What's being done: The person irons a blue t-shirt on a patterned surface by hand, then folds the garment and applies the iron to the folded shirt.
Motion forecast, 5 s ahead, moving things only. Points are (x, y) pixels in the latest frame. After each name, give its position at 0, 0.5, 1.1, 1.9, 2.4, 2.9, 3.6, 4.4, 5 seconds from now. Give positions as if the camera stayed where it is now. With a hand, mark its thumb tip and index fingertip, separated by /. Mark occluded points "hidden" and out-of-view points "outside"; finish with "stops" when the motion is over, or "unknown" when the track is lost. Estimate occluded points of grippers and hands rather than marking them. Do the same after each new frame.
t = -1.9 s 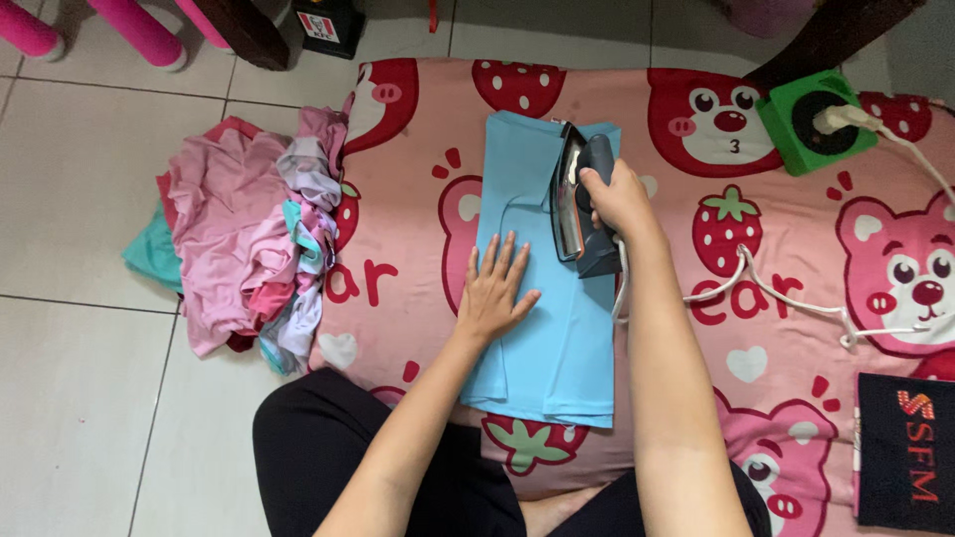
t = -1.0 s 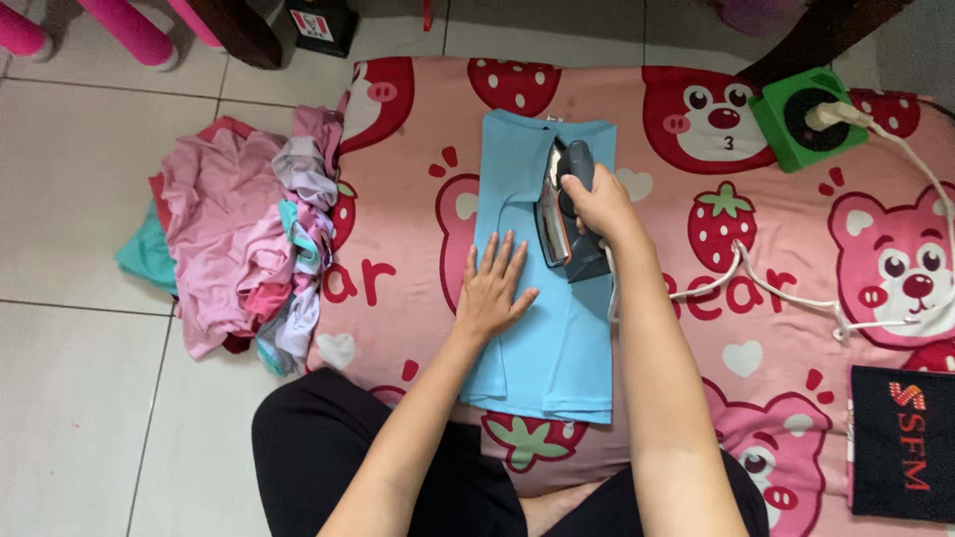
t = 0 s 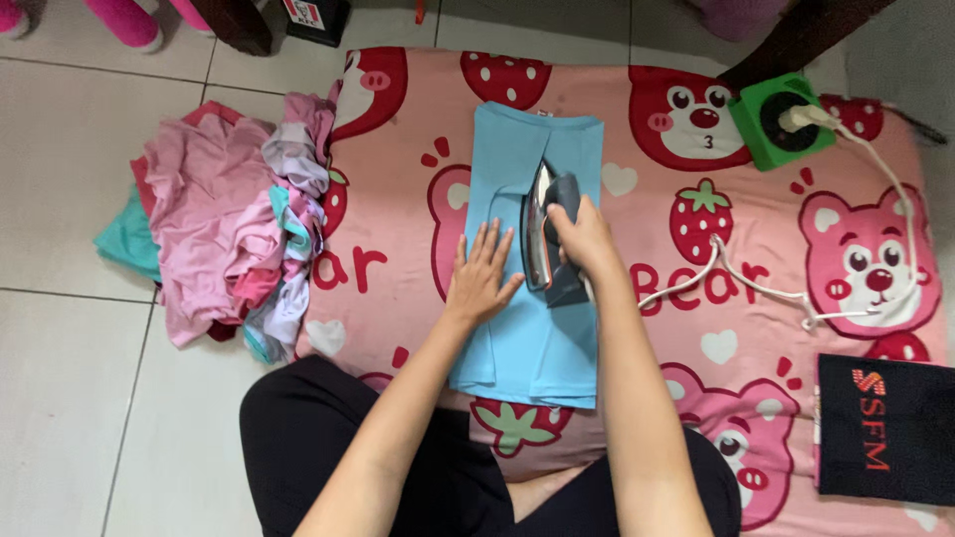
light blue t-shirt: (530, 261) (535, 257) (536, 266) (533, 269) (532, 263) (530, 264) (528, 271) (532, 280) (534, 271)
grey clothes iron: (554, 236) (573, 253) (514, 188) (511, 197) (527, 218) (525, 184) (529, 200) (541, 207) (529, 235)
left hand: (523, 276)/(508, 227) (496, 262)/(489, 221) (489, 268)/(478, 227) (487, 267)/(476, 227) (487, 265)/(476, 224) (482, 266)/(472, 226) (481, 267)/(472, 227) (488, 276)/(480, 236) (487, 276)/(478, 236)
right hand: (552, 207)/(566, 213) (575, 237)/(582, 237) (512, 161)/(524, 167) (508, 169)/(526, 173) (526, 192)/(542, 200) (527, 147)/(546, 160) (529, 166)/(548, 179) (545, 173)/(558, 189) (527, 211)/(542, 219)

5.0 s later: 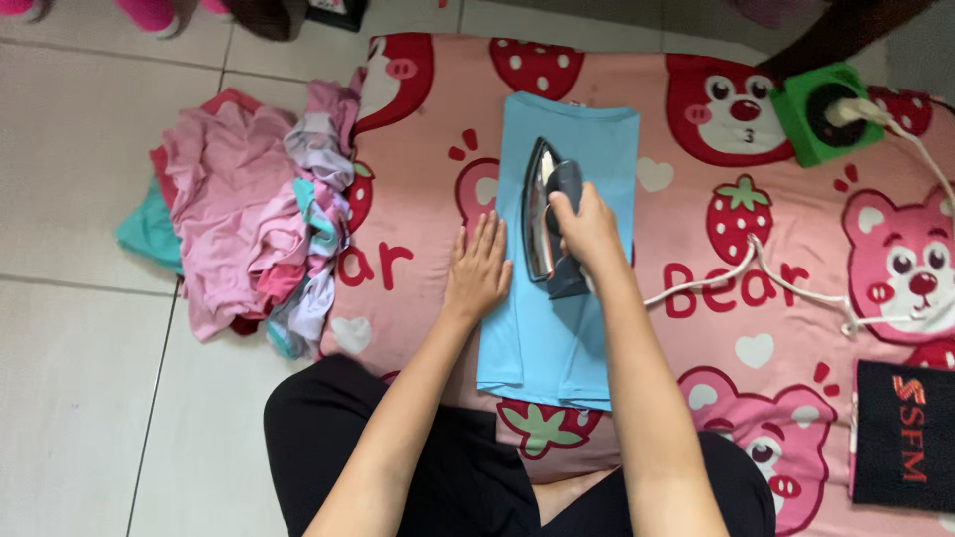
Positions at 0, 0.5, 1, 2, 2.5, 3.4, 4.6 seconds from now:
light blue t-shirt: (558, 257) (557, 257) (563, 246) (551, 245) (564, 241) (568, 240) (557, 236)
grey clothes iron: (554, 219) (548, 193) (555, 253) (520, 168) (529, 232) (524, 266) (517, 326)
left hand: (509, 262)/(499, 220) (506, 261)/(495, 218) (505, 279)/(496, 236) (499, 287)/(482, 240) (503, 290)/(487, 243) (487, 305)/(470, 264) (478, 323)/(470, 279)
right hand: (553, 195)/(568, 202) (546, 166)/(562, 174) (555, 232)/(565, 238) (520, 135)/(537, 143) (530, 203)/(547, 207) (526, 240)/(544, 243) (515, 316)/(533, 311)

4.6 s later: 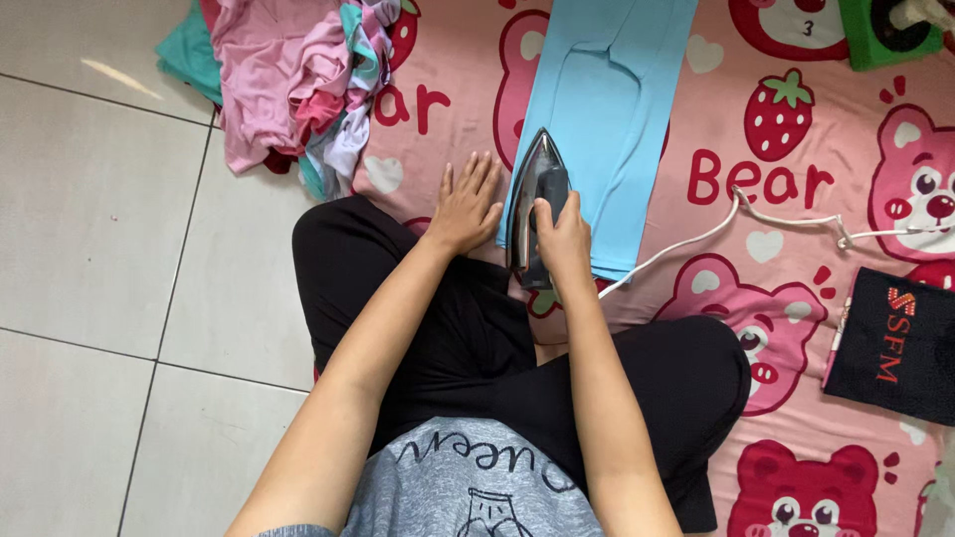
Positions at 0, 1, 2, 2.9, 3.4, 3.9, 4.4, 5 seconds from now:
grey clothes iron: (539, 209) (529, 226) (526, 229) (534, 237) (538, 163) (558, 239) (638, 219) (651, 187)
left hand: (498, 207)/(495, 159) (497, 206)/(493, 159) (499, 210)/(493, 162) (500, 210)/(499, 163) (497, 209)/(494, 162) (505, 221)/(512, 176) (540, 235)/(540, 189) (542, 238)/(544, 192)
right hand: (538, 196)/(557, 197) (530, 214)/(544, 215) (526, 220)/(542, 220) (529, 230)/(557, 219) (537, 139)/(560, 141) (555, 222)/(567, 219) (640, 211)/(660, 205) (654, 178)/(668, 169)

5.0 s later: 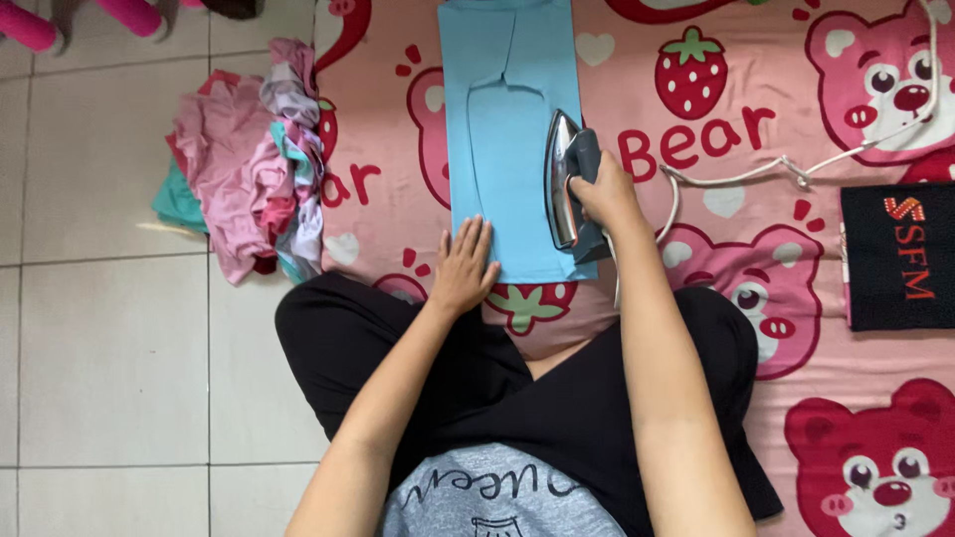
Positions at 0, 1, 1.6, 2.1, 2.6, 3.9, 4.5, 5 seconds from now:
light blue t-shirt: (512, 143) (500, 139) (494, 139) (495, 129) (499, 134) (502, 143) (495, 151) (493, 161)
grey clothes iron: (576, 188) (594, 209) (556, 216) (565, 142) (567, 187) (669, 174) (692, 129) (705, 127)
left hand: (497, 264)/(485, 223) (538, 268)/(531, 259) (509, 247)/(504, 205) (509, 242)/(501, 199) (515, 243)/(508, 200) (505, 240)/(504, 200) (509, 216)/(507, 174) (484, 211)/(477, 169)
right hand: (573, 180)/(587, 167) (587, 206)/(604, 183) (553, 215)/(574, 208) (566, 139)/(572, 115) (568, 186)/(585, 167) (624, 178)/(649, 158) (647, 161)/(652, 133) (647, 161)/(662, 133)

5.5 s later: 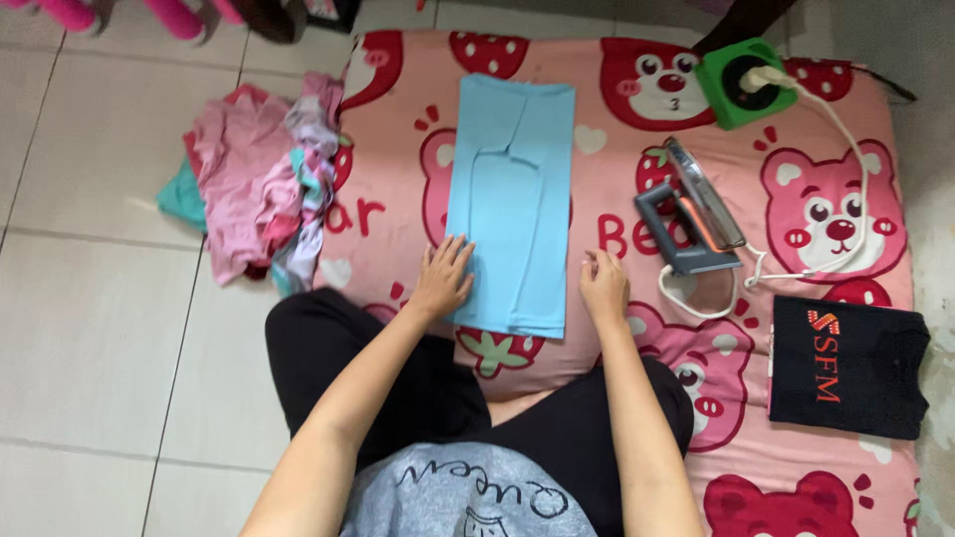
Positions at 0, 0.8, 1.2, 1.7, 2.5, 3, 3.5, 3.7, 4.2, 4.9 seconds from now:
light blue t-shirt: (509, 206) (519, 195) (526, 201) (525, 257) (515, 217) (502, 208) stops
left hand: (469, 278)/(470, 244) (462, 296)/(474, 268) (469, 297)/(480, 277) (455, 334)/(470, 329) (461, 222)/(464, 217) (453, 162)/(462, 158) (446, 152)/(447, 154) (445, 152)/(447, 154) (449, 210)/(433, 192) (495, 241)/(484, 203)
right hand: (586, 263)/(591, 252) (564, 293)/(578, 278) (582, 289)/(575, 286) (597, 341)/(583, 340) (583, 241)/(579, 230) (561, 183)/(554, 176) (548, 175)/(544, 168) (547, 177)/(544, 170) (556, 238)/(560, 229) (502, 241)/(516, 206)

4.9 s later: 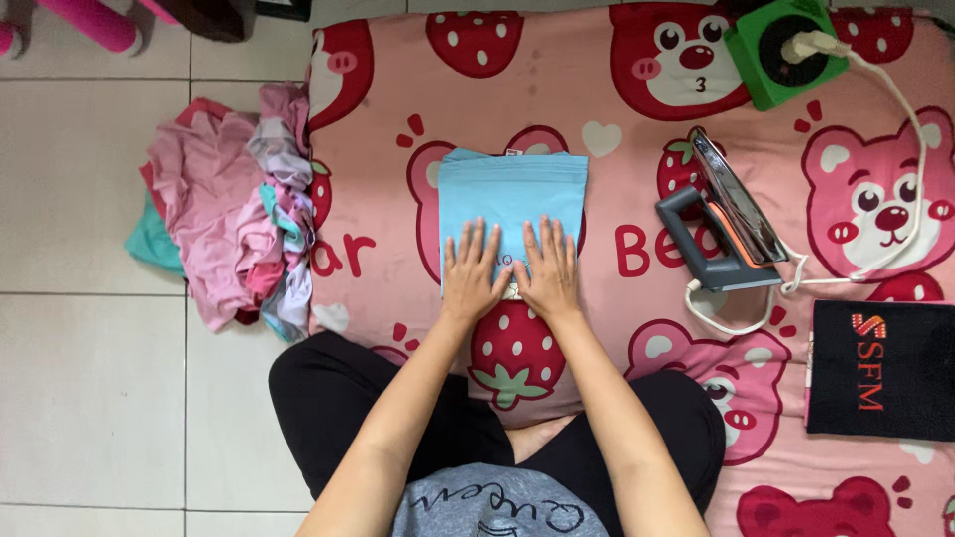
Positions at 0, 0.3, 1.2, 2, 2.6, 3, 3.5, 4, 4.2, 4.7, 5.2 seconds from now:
grey clothes iron: (722, 218) (722, 218) (720, 219) (731, 230) (552, 262) (541, 241) (544, 215) (555, 244) (555, 207) (569, 255) (575, 218)
left hand: (509, 265)/(493, 224) (483, 236)/(457, 196) (521, 274)/(506, 225) (515, 299)/(507, 255) (513, 291)/(501, 247) (508, 280)/(495, 239) (508, 276)/(495, 235) (509, 278)/(496, 237) (506, 276)/(493, 236) (514, 274)/(505, 233) (527, 279)/(513, 234)
right hand: (516, 262)/(529, 222) (526, 243)/(554, 202) (666, 248)/(683, 220) (673, 260)/(690, 236) (554, 255)/(559, 244) (543, 238)/(564, 218) (543, 200)/(558, 197) (557, 236)/(571, 227) (557, 193)/(574, 182) (571, 248)/(585, 241) (580, 201)/(601, 193)

